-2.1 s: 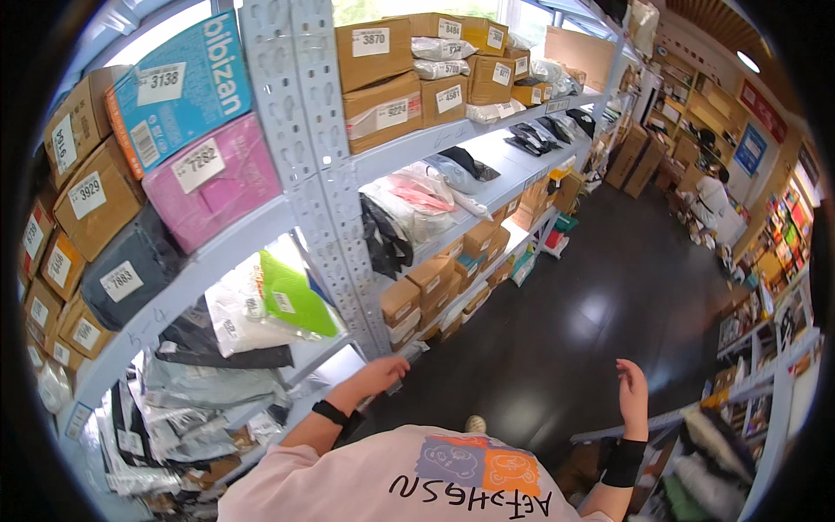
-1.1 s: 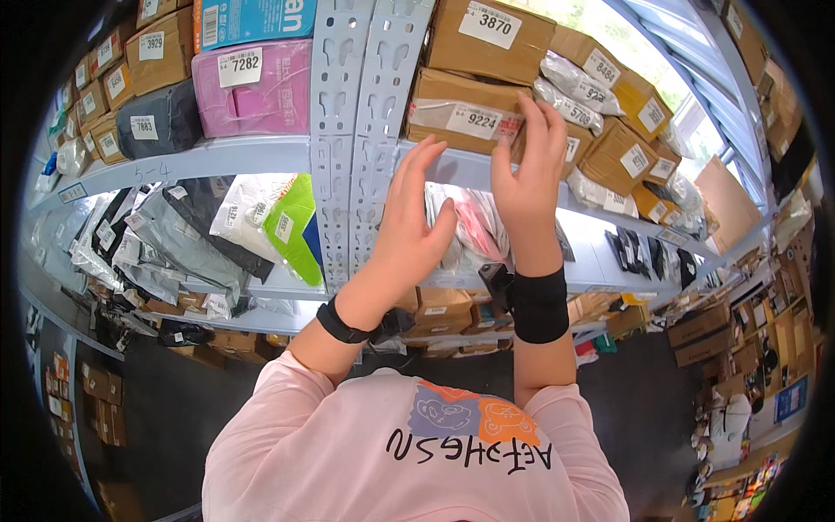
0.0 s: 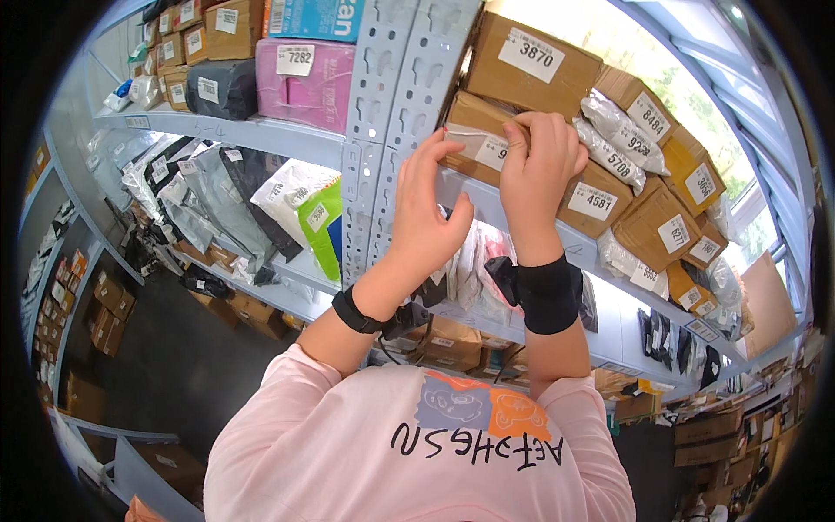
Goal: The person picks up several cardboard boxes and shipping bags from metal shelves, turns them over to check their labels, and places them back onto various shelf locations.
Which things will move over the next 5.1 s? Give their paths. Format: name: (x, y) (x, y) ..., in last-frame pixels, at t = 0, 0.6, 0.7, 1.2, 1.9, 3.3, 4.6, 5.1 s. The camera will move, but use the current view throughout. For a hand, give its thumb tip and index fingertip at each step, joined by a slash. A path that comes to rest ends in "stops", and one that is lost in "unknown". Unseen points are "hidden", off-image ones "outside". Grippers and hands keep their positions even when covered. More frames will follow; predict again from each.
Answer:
cardboard box labeled 3870: (531, 68) (520, 65) (513, 67) (531, 54) (510, 219) (705, 457) (760, 344) (759, 339)
left hand: (455, 196)/(455, 146) (452, 201)/(458, 151) (449, 202)/(455, 154) (431, 208)/(437, 155) (446, 285)/(399, 136) (694, 456)/(718, 420) (751, 358)/(757, 340) (748, 348)/(755, 335)
right hand: (506, 127)/(515, 126) (521, 101)/(504, 24) (524, 105)/(497, 28) (545, 95)/(517, 20) (473, 332)/(502, 318) (686, 508)/(699, 492) (749, 358)/(759, 349) (752, 350)/(759, 342)

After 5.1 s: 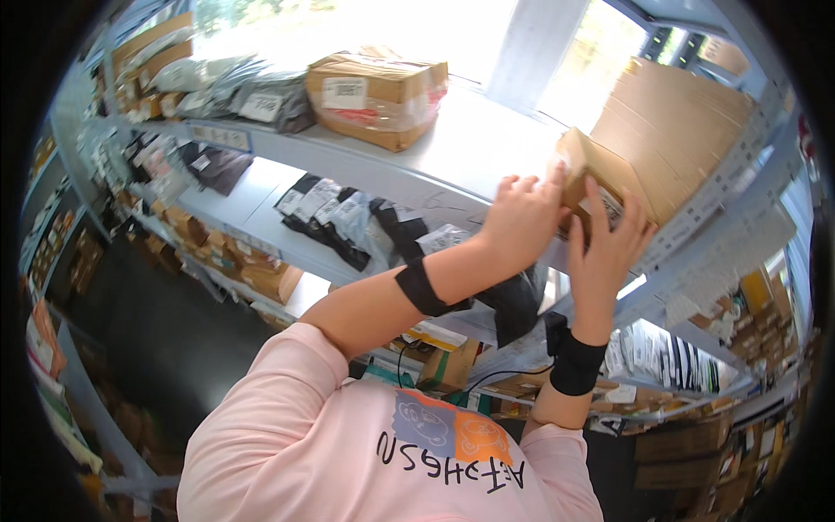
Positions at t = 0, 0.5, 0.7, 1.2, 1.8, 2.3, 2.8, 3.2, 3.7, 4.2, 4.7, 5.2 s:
cardboard box labeled 3870: (600, 183) (627, 204) stops
left hand: (560, 213)/(560, 166) (211, 332)/(212, 300) (150, 356)/(146, 330) (106, 404)/(101, 393) (95, 283)/(96, 274) (111, 223)/(118, 213) (113, 117)/(114, 104) (119, 113)/(123, 101) (119, 119)/(126, 108) (116, 122)/(124, 109) (115, 124)/(122, 111) (112, 126)/(116, 110)
right hand: (581, 221)/(590, 183) (408, 301)/(413, 251) (220, 303)/(201, 265) (107, 314)/(96, 300) (109, 232)/(104, 226) (111, 184)/(111, 177) (112, 121)/(110, 105) (122, 107)/(119, 89) (121, 101)/(120, 83) (121, 104)/(120, 88) (121, 102)/(120, 90) (120, 111)/(121, 92)

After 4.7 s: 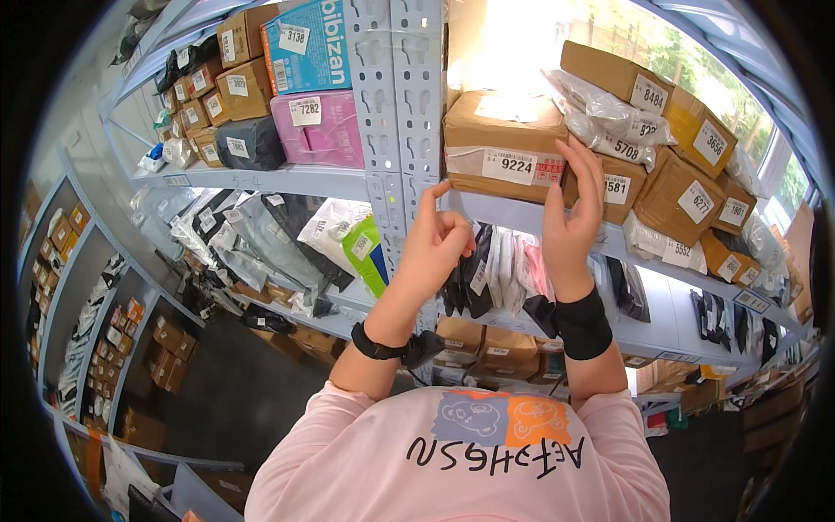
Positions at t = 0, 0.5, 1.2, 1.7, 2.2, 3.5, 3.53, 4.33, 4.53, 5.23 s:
cardboard box labeled 9224: (506, 149) (507, 154) (506, 186) (527, 194) (497, 268) (661, 446) (669, 456) (747, 448) (762, 420) (798, 311)
left hand: (465, 226)/(452, 186) (426, 223)/(415, 176) (446, 253)/(401, 178) (476, 257)/(483, 198) (437, 361)/(418, 377) (625, 470)/(615, 505) (633, 475)/(623, 509) (734, 464)/(772, 419) (755, 418)/(780, 387) (801, 352)/(810, 330)
right hand: (557, 185)/(559, 147) (551, 208)/(580, 159) (515, 257)/(594, 197) (609, 219)/(579, 185) (580, 226)/(556, 187) (712, 501)/(732, 427) (715, 506)/(734, 436) unknown

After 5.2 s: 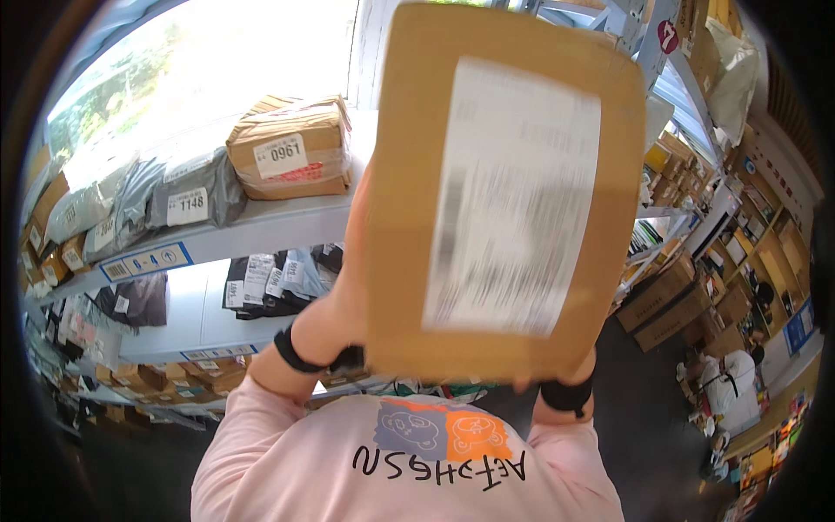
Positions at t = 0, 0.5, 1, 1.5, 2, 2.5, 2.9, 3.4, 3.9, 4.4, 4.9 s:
cardboard box labeled 9224: (502, 196) (545, 109) (513, 103) (530, 118) stops
taped cardboard box labeled 0961: (290, 149) (290, 149) (290, 149) (290, 149) (340, 167) (311, 172) (270, 174) (228, 184) (191, 187) (177, 189) (183, 177)
left hand: (429, 308)/(423, 230) (572, 114)/(522, 53) (534, 114)/(485, 76) (422, 172)/(427, 123) (335, 201)/(329, 133) (272, 240)/(254, 169) (235, 243)/(208, 178) (189, 252)/(163, 192) (154, 255)/(131, 199) (147, 255)/(124, 200) (127, 212)/(111, 179)
right hand: (556, 336)/(546, 262) (612, 118)/(603, 95) (558, 116)/(566, 90) (566, 150)/(588, 102) (400, 141)/(392, 150) (343, 139)/(314, 149) (301, 142)/(277, 153) (251, 148)/(235, 160) (206, 155)/(194, 169) (199, 154)/(196, 163) (207, 143)/(214, 158)

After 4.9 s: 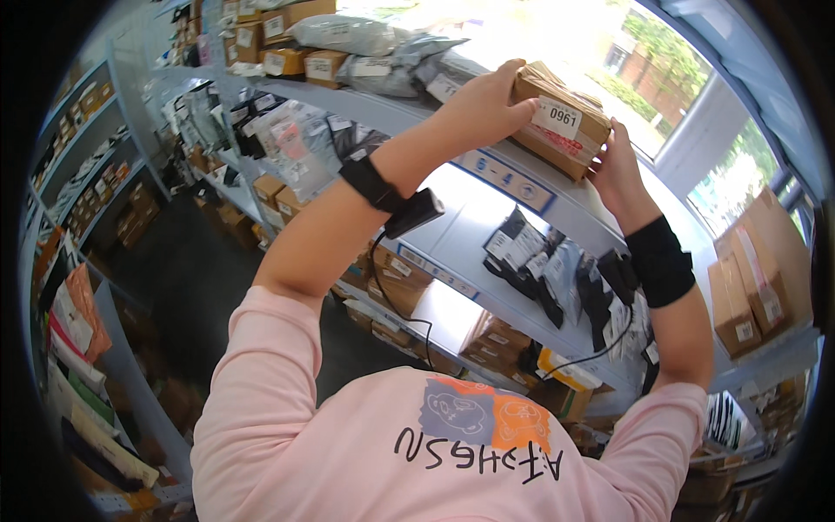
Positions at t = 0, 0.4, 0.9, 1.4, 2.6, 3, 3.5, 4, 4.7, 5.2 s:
taped cardboard box labeled 0961: (561, 120) (597, 149) (719, 252) (802, 252) (791, 256) (786, 247) stops
gray shipping bag labeled 1148: (450, 78) (450, 78) (450, 78) (450, 78) (450, 78) (450, 78) (518, 102) (564, 99) (706, 221) (704, 254)
left hand: (543, 110)/(524, 66) (623, 175)/(620, 124) (722, 290)/(743, 248) unknown
right hand: (617, 128)/(594, 132) (670, 164)/(645, 153) (744, 293)/(748, 267) unknown

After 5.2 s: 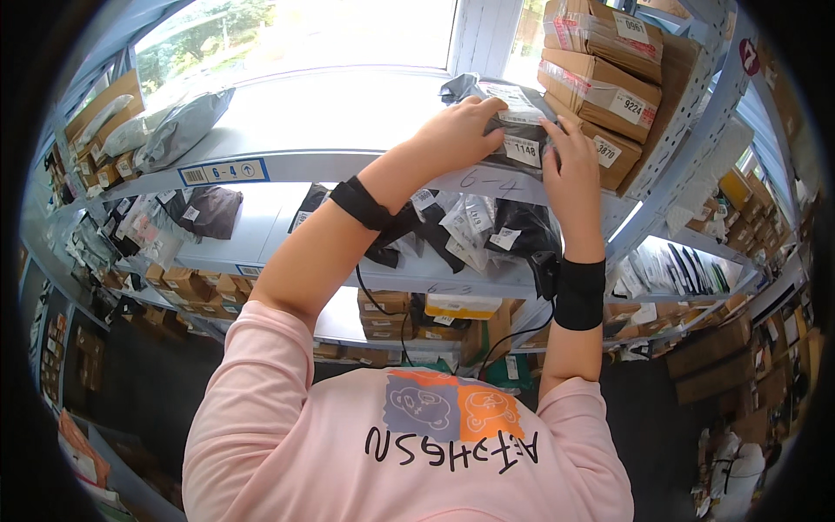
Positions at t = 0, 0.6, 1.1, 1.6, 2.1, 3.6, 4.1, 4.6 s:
gray shipping bag labeled 1148: (509, 117) (502, 112) (501, 205) (461, 240) (460, 246) (441, 257) (440, 274) (413, 269)
left hand: (500, 133)/(499, 107) (489, 177)/(497, 142) (434, 289)/(450, 268) (442, 272)/(425, 224) (442, 287)/(419, 232) (419, 274)/(400, 239) (415, 283)/(412, 262) (383, 295)/(359, 249)
right hand: (554, 148)/(549, 120) (536, 172)/(531, 142) (547, 233)/(517, 216) (474, 274)/(478, 235) (480, 272)/(476, 238) (469, 268)/(467, 237) (467, 273)/(467, 241) (451, 320)/(449, 267)

